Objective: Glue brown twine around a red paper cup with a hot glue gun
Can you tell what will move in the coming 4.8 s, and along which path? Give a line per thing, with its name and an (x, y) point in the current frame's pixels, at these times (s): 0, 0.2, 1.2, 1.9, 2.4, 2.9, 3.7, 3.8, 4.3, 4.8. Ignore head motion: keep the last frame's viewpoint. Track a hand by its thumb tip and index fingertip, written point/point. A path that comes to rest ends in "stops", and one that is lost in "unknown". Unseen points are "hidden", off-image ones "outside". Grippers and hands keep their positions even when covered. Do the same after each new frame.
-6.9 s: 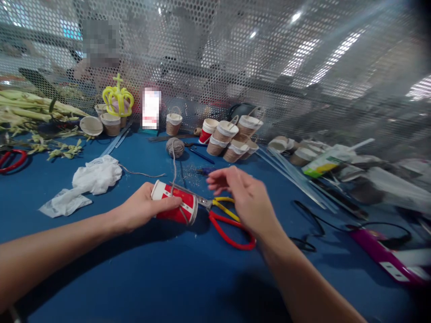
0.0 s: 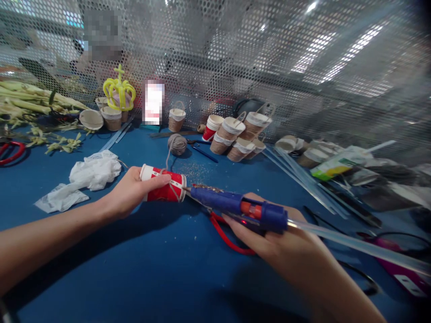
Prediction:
red paper cup: (164, 185) (163, 185) (162, 183) (169, 190) (175, 201) (174, 206) (176, 209) (176, 208) (175, 206) (173, 204)
blue hot glue gun: hidden (235, 212) (253, 199) (227, 172) (245, 176) stops
left hand: (173, 178)/(172, 183) (174, 176)/(174, 181) (171, 172)/(172, 177) (177, 192)/(178, 198) (182, 209)/(175, 216) (183, 205)/(179, 207) (185, 214)/(184, 215) (184, 215)/(185, 216) (182, 218)/(183, 216) (179, 218)/(180, 211)

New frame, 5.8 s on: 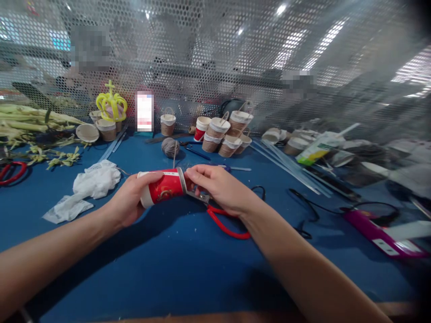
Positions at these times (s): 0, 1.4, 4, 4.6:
red paper cup: (162, 187) (178, 199) (161, 183) (161, 183)
blue hot glue gun: (225, 169) (225, 169) (225, 203) (225, 207)
left hand: (166, 173)/(171, 176) (182, 208)/(184, 209) (162, 167)/(163, 178) (162, 167)/(164, 178)
right hand: (186, 170)/(187, 182) (200, 182)/(181, 181) (220, 200)/(216, 212) (221, 210)/(216, 209)

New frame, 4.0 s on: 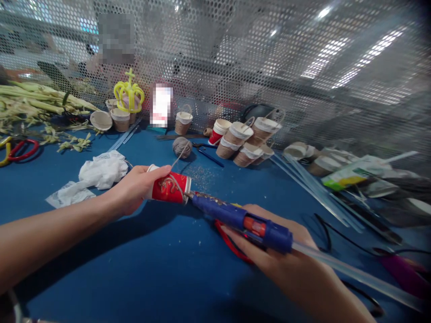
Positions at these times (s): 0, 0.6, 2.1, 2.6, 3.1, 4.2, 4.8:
blue hot glue gun: (242, 223) (241, 227) hidden hidden hidden hidden (236, 185)
left hand: (172, 168)/(172, 180) (173, 168)/(174, 181) (179, 183)/(178, 198) (179, 191)/(174, 205) (176, 179)/(173, 196) (174, 170)/(175, 182) (177, 179)/(174, 194)
right hand: (237, 219)/(228, 230) (234, 228)/(228, 226) unknown

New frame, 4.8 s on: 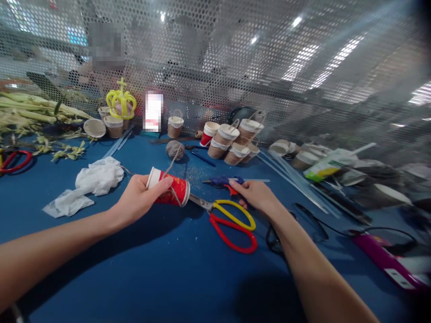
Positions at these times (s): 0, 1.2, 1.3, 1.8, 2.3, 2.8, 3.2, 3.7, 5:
red paper cup: (169, 188) (177, 208) (177, 209) (178, 209) (178, 206) (177, 205) (177, 203) (176, 203) (179, 192)
blue hot glue gun: (227, 183) hidden hidden hidden hidden (236, 190) stops
ball of brown twine: (175, 150) (166, 155) stops
left hand: (172, 180)/(170, 195) (185, 202)/(184, 205) (186, 204)/(185, 208) (187, 206)/(187, 207) (186, 206)/(187, 206) (182, 208)/(182, 209) (185, 201)/(181, 198) (184, 197)/(180, 197) (186, 208)/(185, 203)
right hand: (230, 182)/(238, 194) (205, 169)/(207, 172) (204, 169)/(206, 173) (202, 170)/(204, 176) (200, 173)/(203, 180) (194, 180)/(197, 188) (189, 182)/(193, 190) (188, 184)/(191, 189) (201, 184)/(203, 192)

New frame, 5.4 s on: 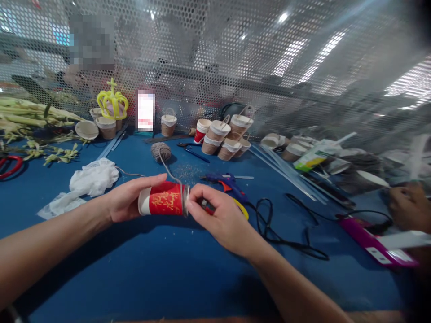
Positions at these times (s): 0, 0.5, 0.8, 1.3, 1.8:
red paper cup: (164, 199) (171, 195) (171, 200) (168, 192) (165, 189)
blue hot glue gun: (227, 183) (227, 183) (227, 183) (225, 182) (226, 162)
left hand: (170, 176)/(176, 188) (178, 202)/(181, 202) (181, 199)/(183, 207) (176, 189)/(177, 195) (172, 185)/(172, 191)
right hand: (187, 201)/(192, 210) (193, 194)/(178, 184) (191, 200)/(169, 191) (234, 182)/(235, 187) (227, 173)/(228, 176)

